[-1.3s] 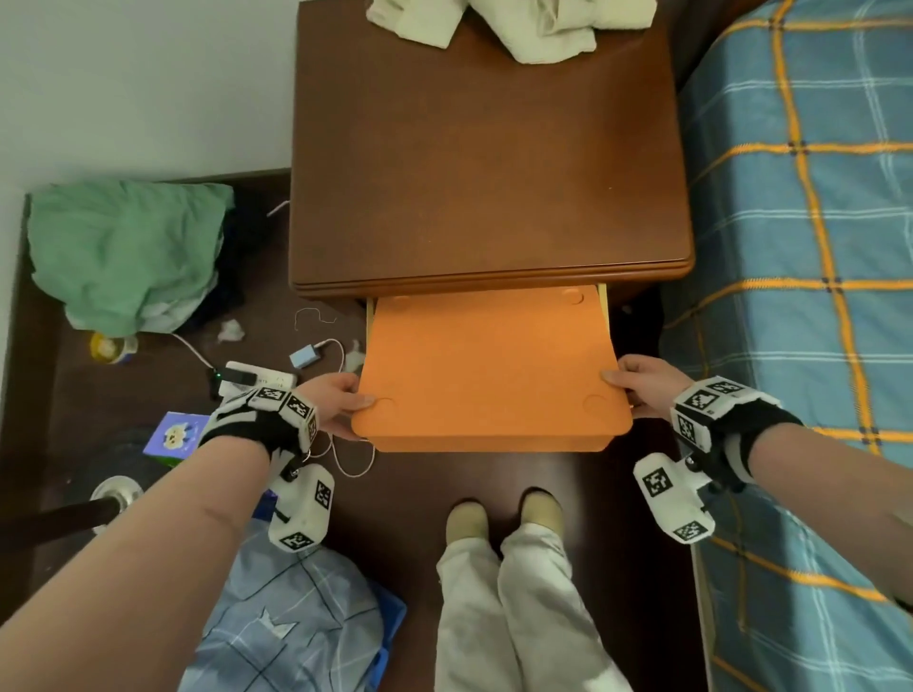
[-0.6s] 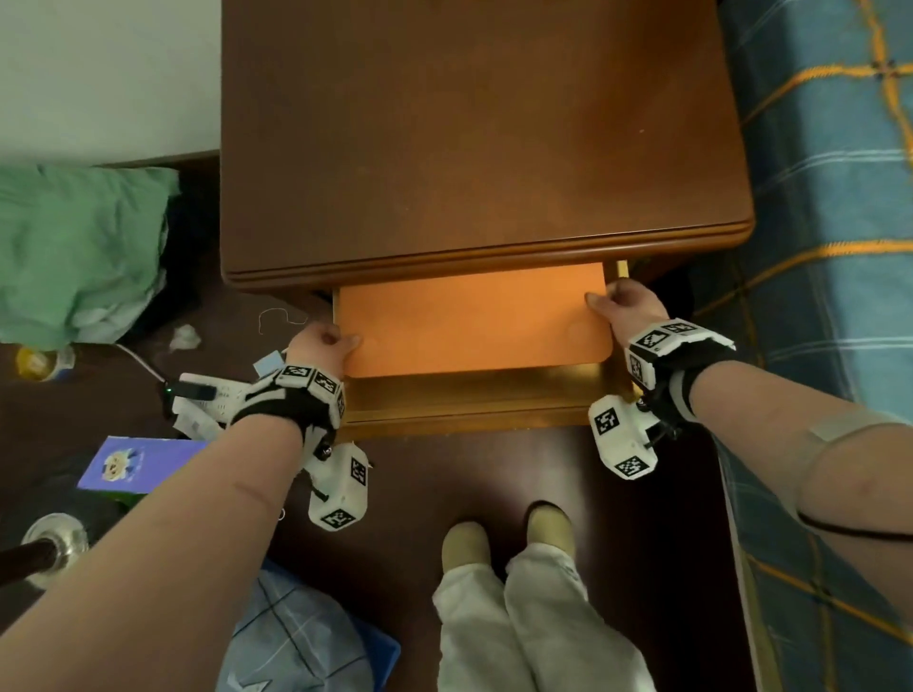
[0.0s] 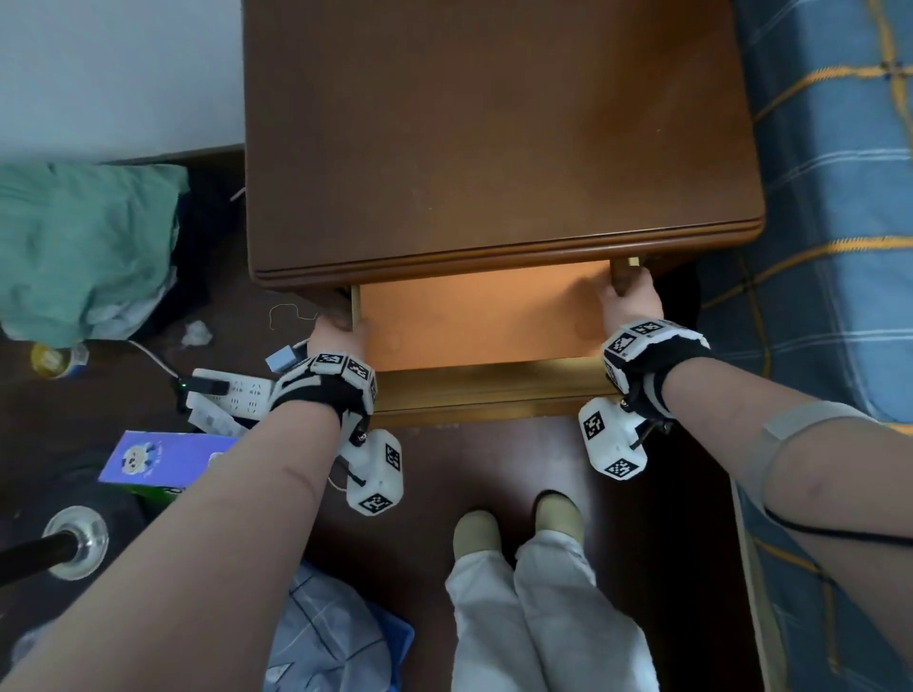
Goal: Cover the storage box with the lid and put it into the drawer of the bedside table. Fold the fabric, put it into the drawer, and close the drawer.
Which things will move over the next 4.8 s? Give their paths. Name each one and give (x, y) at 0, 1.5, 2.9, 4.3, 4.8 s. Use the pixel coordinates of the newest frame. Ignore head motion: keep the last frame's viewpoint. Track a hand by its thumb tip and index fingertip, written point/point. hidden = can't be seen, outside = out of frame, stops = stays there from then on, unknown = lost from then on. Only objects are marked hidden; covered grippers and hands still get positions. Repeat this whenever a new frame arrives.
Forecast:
cream pleated fabric: hidden outside outside (475, 356) (450, 380)
cream pleated fabric: hidden outside (462, 39) stops
left hand: (368, 320)/(347, 328) (472, 43)/outside outside (444, 348)/(454, 321) (423, 373)/(437, 348)
right hand: (601, 282)/(618, 276) outside outside (485, 350)/(484, 319) (464, 370)/(457, 344)

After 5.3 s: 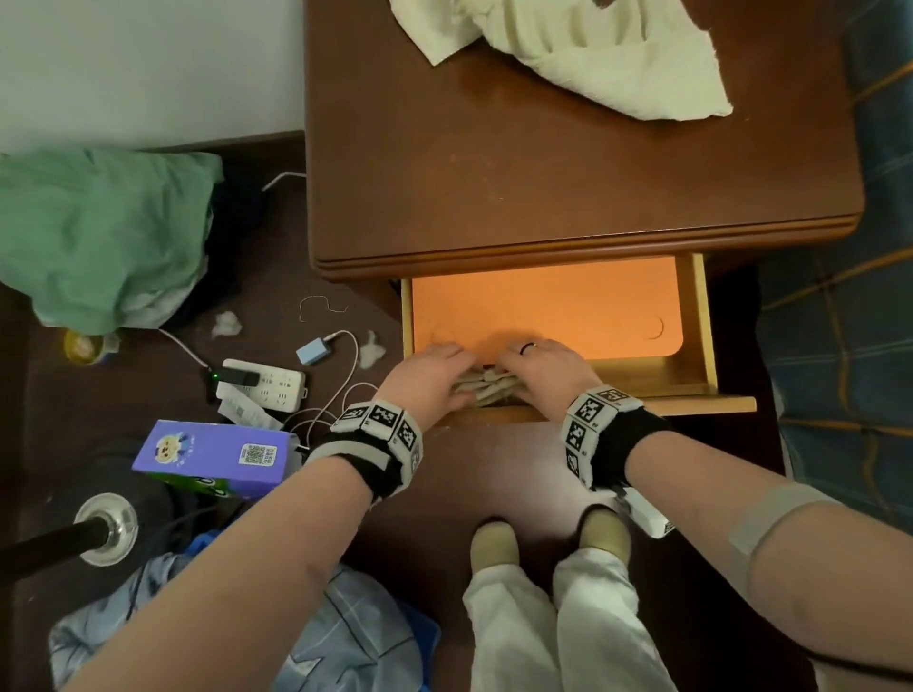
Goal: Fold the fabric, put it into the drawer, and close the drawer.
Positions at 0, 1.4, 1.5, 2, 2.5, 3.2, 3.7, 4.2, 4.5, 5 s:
cream pleated fabric: (486, 384) (526, 360) stops
cream pleated fabric: (571, 43) (536, 25) (536, 33) outside outside outside outside outside outside outside
left hand: (473, 392)/(477, 358) (432, 27)/(400, 27) (435, 24)/(387, 18) outside outside outside outside outside outside outside
right hand: (516, 382)/(497, 356) (677, 82)/(709, 61) (672, 81)/(702, 58) outside/(780, 7) outside outside outside outside outside outside

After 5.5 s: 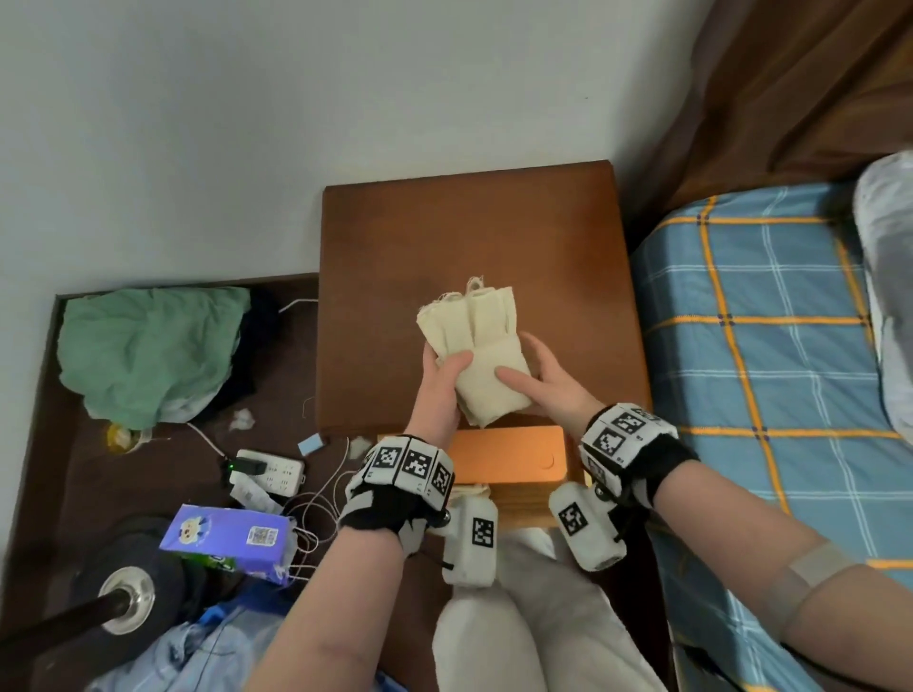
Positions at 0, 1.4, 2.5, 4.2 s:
cream pleated fabric: (476, 351) (531, 492) (526, 499) hidden
wooden bedside table drawer: (514, 502) (514, 502) (514, 502) (489, 424)
left hand: (470, 352)/(457, 321) (514, 500)/(523, 470) (509, 515)/(519, 490) (448, 438)/(441, 434)
right hand: (496, 366)/(505, 333) (568, 519)/(554, 488) (551, 520)/(547, 503) (549, 426)/(553, 417)

